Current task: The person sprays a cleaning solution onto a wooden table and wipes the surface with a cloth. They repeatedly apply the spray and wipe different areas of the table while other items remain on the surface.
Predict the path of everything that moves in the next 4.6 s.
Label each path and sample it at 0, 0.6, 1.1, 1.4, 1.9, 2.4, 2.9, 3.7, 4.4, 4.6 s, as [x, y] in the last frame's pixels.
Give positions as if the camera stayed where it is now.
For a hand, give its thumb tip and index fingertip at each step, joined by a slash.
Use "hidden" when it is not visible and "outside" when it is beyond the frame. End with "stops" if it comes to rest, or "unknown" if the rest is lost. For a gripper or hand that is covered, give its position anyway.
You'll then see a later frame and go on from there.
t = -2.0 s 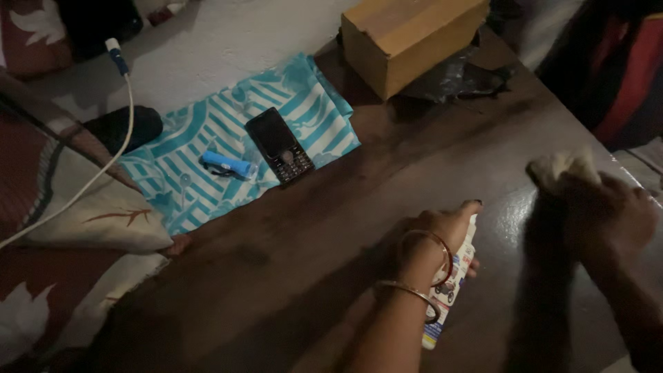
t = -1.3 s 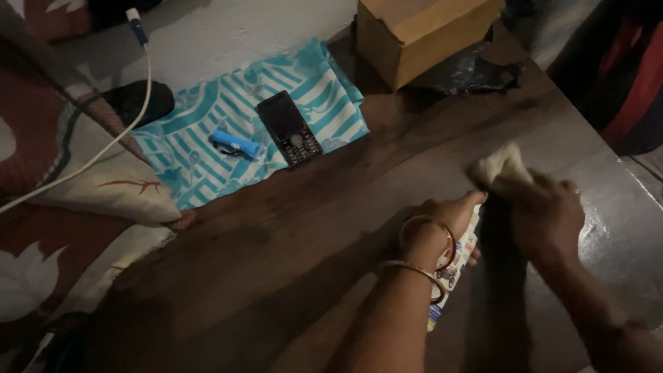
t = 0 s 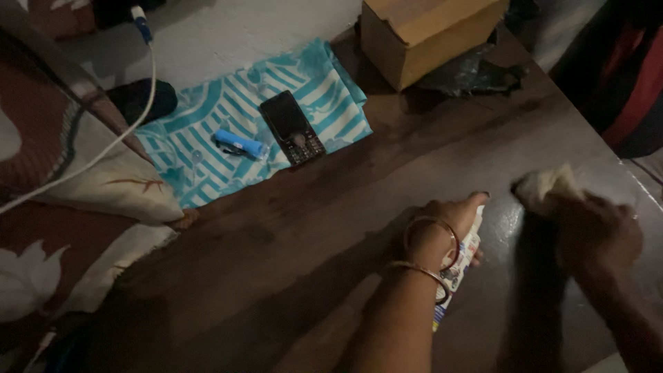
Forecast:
white spray bottle with printed label: [459, 266] [458, 268] [457, 266] [458, 265] [476, 274] [481, 275] [481, 278] [485, 280] [388, 302] [372, 301]
beige wiping cloth: [549, 188] [572, 183] [584, 208] [543, 218] [583, 188] [615, 211] [625, 184] [553, 216] [478, 184] [423, 200]
left hand: [484, 196]/[474, 229] [488, 195]/[476, 227] [492, 190]/[480, 224] [495, 193]/[478, 225] [504, 185]/[494, 215] [521, 198]/[508, 231] [517, 202]/[500, 234] [517, 201]/[501, 232] [407, 214]/[408, 249] [387, 224]/[390, 252]
right hand: [566, 213]/[560, 205] [584, 202]/[585, 195] [600, 229]/[605, 222] [559, 256]/[549, 237] [582, 224]/[569, 202] [626, 241]/[620, 222] [621, 206]/[639, 192] [566, 248]/[562, 224] [491, 207]/[481, 188] [440, 232]/[426, 217]

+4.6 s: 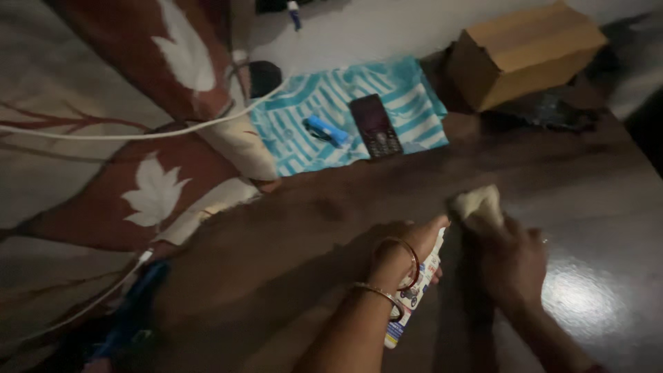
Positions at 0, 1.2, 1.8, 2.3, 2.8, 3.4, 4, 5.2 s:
white spray bottle with printed label: [415, 286] [413, 266] [417, 275] [402, 280] [402, 277] [406, 275] [404, 278] [412, 281]
beige wiping cloth: [479, 208] [451, 236] [464, 233] [442, 230] [452, 229] [492, 216] [462, 214] [484, 196]
left hand: [445, 219]/[438, 249] [425, 210]/[429, 235] [431, 211]/[429, 238] [424, 210]/[424, 233] [426, 205]/[423, 237] [428, 205]/[423, 241] [430, 207]/[430, 237] [423, 212]/[413, 228]
right hand: [489, 239]/[478, 223] [470, 272]/[454, 248] [478, 263]/[466, 244] [458, 251]/[445, 236] [466, 249]/[454, 241] [508, 243]/[494, 228] [470, 242]/[464, 222] [489, 227]/[487, 205]

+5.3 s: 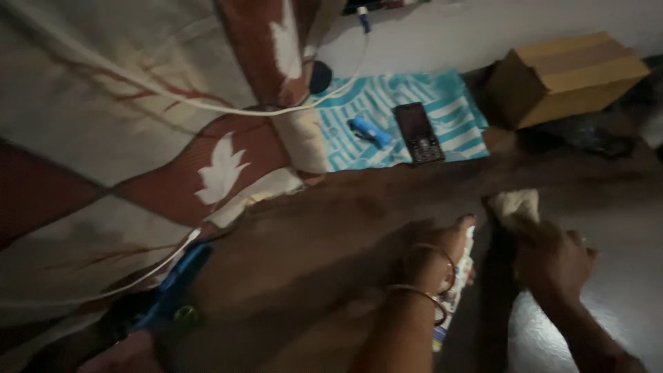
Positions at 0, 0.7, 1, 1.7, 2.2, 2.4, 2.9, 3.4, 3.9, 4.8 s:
white spray bottle with printed label: [457, 287] [455, 291] [437, 302] [442, 299] [443, 299] [439, 301] stops
beige wiping cloth: [515, 209] [481, 237] [485, 211] [474, 243] [476, 238] [537, 228] [492, 218] [486, 249] [544, 241] [492, 234]
left hand: [470, 216]/[462, 236] [463, 223]/[463, 256] [446, 229]/[449, 262] [454, 225]/[445, 248] [458, 222]/[449, 244] [452, 229]/[447, 258] [455, 227]/[448, 253] [455, 229]/[448, 255] stops
right hand: [528, 246]/[517, 219] [508, 276]/[493, 248] [505, 247]/[494, 220] [496, 279]/[484, 252] [498, 278]/[489, 251] [505, 275]/[498, 247] [490, 270]/[485, 242] [485, 286]/[480, 258] [480, 282]/[474, 256] [507, 268]/[502, 247]

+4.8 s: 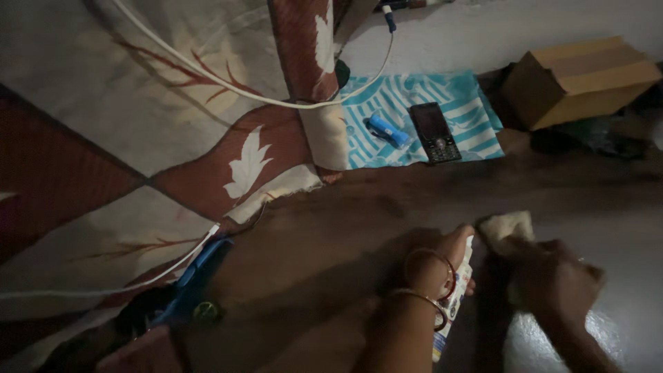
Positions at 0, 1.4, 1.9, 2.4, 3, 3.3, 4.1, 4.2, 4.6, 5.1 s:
white spray bottle with printed label: [456, 295] hidden hidden [433, 279] [525, 302] [536, 287] [530, 289] [530, 289] [533, 286] [509, 285]
beige wiping cloth: [508, 232] [470, 192] [476, 197] [508, 211] [584, 241] [578, 234] [590, 243] [570, 231] [648, 246] [628, 225]
left hand: [473, 226]/[470, 251] [425, 228]/[401, 241] [426, 224]/[403, 240] [446, 226]/[430, 249] [547, 235]/[516, 254] [555, 223]/[542, 251] [562, 227]/[545, 254] [562, 226]/[547, 246] [567, 228]/[551, 259] [543, 229]/[523, 261]
right hand: [522, 265]/[518, 244] [480, 206]/[480, 197] [486, 212]/[486, 206] [518, 229]/[518, 221] [583, 258]/[585, 252] [589, 279]/[579, 256] [600, 282]/[593, 257] [584, 266]/[575, 244] [642, 273]/[639, 256] [642, 250]/[629, 236]

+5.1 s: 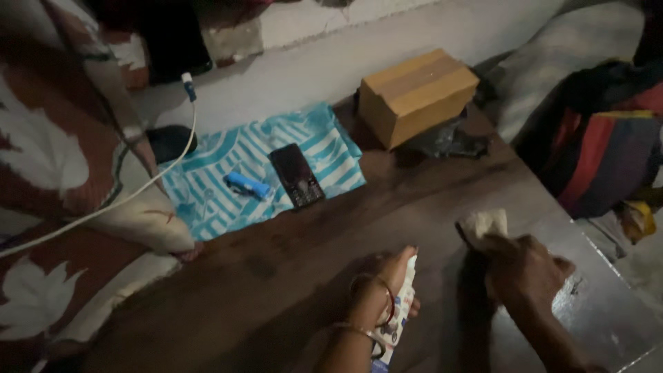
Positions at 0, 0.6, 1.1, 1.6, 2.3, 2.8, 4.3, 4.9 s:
white spray bottle with printed label: [399, 314] [404, 309] [445, 313] [488, 321] [495, 316] [501, 309] [477, 256] [481, 252]
beige wiping cloth: [484, 229] [520, 253] [556, 263] [535, 264] [563, 243] [566, 240] [520, 189] [538, 191]
left hand: [415, 250]/[412, 282] [419, 247]/[416, 280] [462, 252]/[456, 281] [508, 259]/[500, 290] [511, 265]/[503, 299] [511, 265]/[504, 295] [495, 193]/[490, 220] [495, 188]/[489, 207]
right hand: [499, 251]/[488, 239] [514, 289]/[510, 263] [562, 293]/[570, 271] [554, 302]/[554, 285] [570, 279]/[591, 267] [585, 280]/[583, 266] [535, 211]/[525, 200] [552, 213]/[540, 201]

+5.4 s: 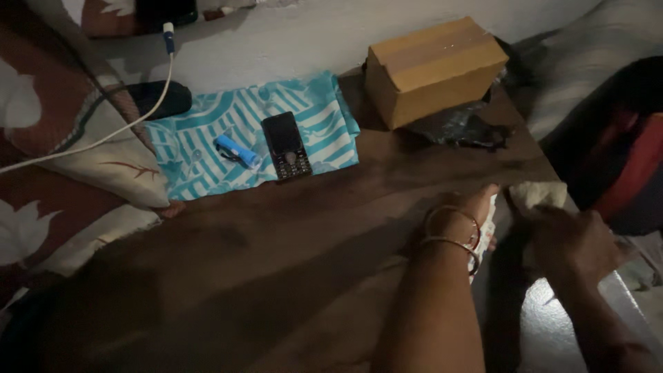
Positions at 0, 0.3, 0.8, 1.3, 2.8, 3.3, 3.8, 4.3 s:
white spray bottle with printed label: [484, 238] [483, 236] [481, 235] [486, 234] [472, 251] [476, 255] [471, 260] [470, 272]
beige wiping cloth: [538, 198] [530, 199] [526, 190] [542, 195] [533, 199] [542, 200] [533, 216] [523, 221]
left hand: [497, 185]/[495, 208] [498, 185]/[496, 208] [493, 184]/[482, 211] [498, 186]/[486, 213] [491, 186]/[482, 215] [496, 189]/[487, 220] [495, 194]/[488, 225] [492, 201]/[480, 241]
right hand: [548, 218]/[552, 225] [535, 225]/[532, 215] [533, 219]/[534, 207] [551, 214]/[549, 208] [536, 221]/[540, 213] [544, 224]/[551, 214] [542, 241]/[538, 230] [530, 244]/[530, 234]

